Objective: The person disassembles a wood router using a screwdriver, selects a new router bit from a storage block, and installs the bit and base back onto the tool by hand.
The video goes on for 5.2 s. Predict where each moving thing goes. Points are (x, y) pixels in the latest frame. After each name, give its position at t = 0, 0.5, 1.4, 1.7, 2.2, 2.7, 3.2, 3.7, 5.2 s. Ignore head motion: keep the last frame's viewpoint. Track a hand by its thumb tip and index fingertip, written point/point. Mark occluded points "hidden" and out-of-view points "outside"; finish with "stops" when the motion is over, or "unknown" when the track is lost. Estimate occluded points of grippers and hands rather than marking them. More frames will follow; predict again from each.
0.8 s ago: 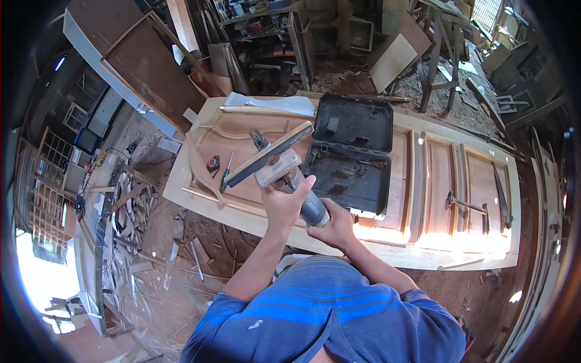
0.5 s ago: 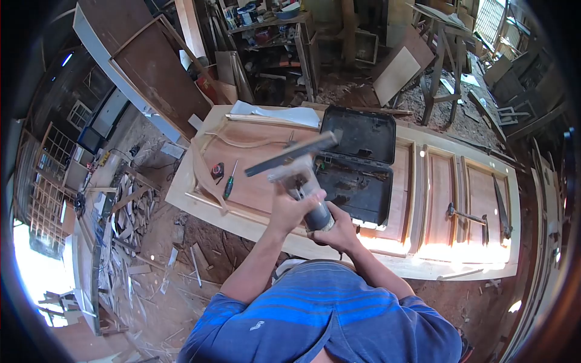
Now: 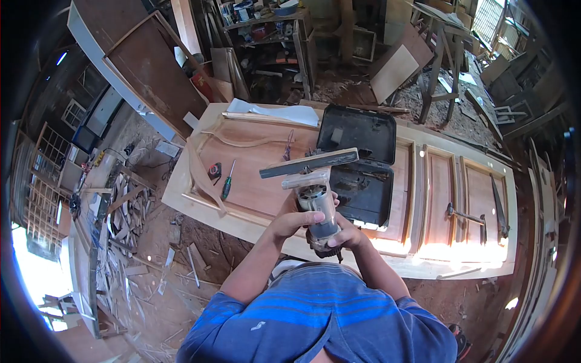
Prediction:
grey handheld wood router: (318, 212) (318, 212) (265, 185) (244, 168) (230, 164) (222, 184) (199, 215) (182, 229) (174, 171)
router edge guide with long fence: (309, 163) (308, 162) (248, 138) (231, 128) (219, 125) (205, 133) (169, 160) (152, 181) (194, 108)
left hand: (321, 217)/(327, 186) (323, 208)/(324, 183) (246, 169)/(268, 168) (226, 152)/(247, 153) (213, 149)/(235, 151) (200, 168)/(224, 166) (176, 208)/(201, 197) (164, 226)/(183, 212) (168, 160)/(179, 164)
right hand: (330, 244)/(310, 225) (321, 244)/(313, 216) (269, 163)/(263, 147) (249, 150)/(244, 137) (235, 146)/(232, 134) (227, 159)/(222, 146) (197, 180)/(189, 170) (175, 195)/(167, 188) (191, 124)/(195, 125)

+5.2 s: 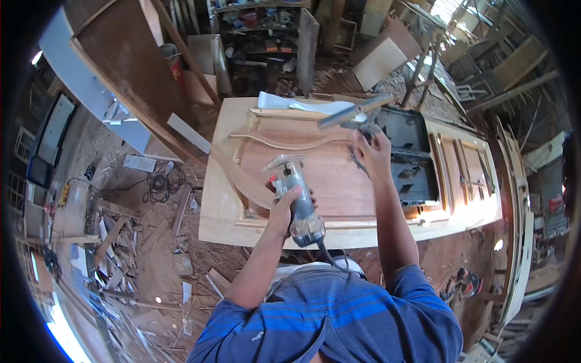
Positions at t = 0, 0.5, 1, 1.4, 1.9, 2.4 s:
grey handheld wood router: (300, 201) (335, 196) (333, 200) (320, 201) stops
router edge guide with long fence: (357, 113) (415, 181) (385, 183) (312, 190) (169, 212) (165, 200)
left hand: (298, 188)/(306, 190) (347, 191)/(326, 181) (343, 199)/(325, 187) (290, 204)/(291, 198) (167, 219)/(176, 217) (164, 213)/(168, 213)
right hand: (355, 134)/(357, 136) (409, 190)/(410, 187) (385, 195)/(387, 191) (319, 205)/(320, 199) (174, 226)/(182, 219) (171, 216)/(175, 206)

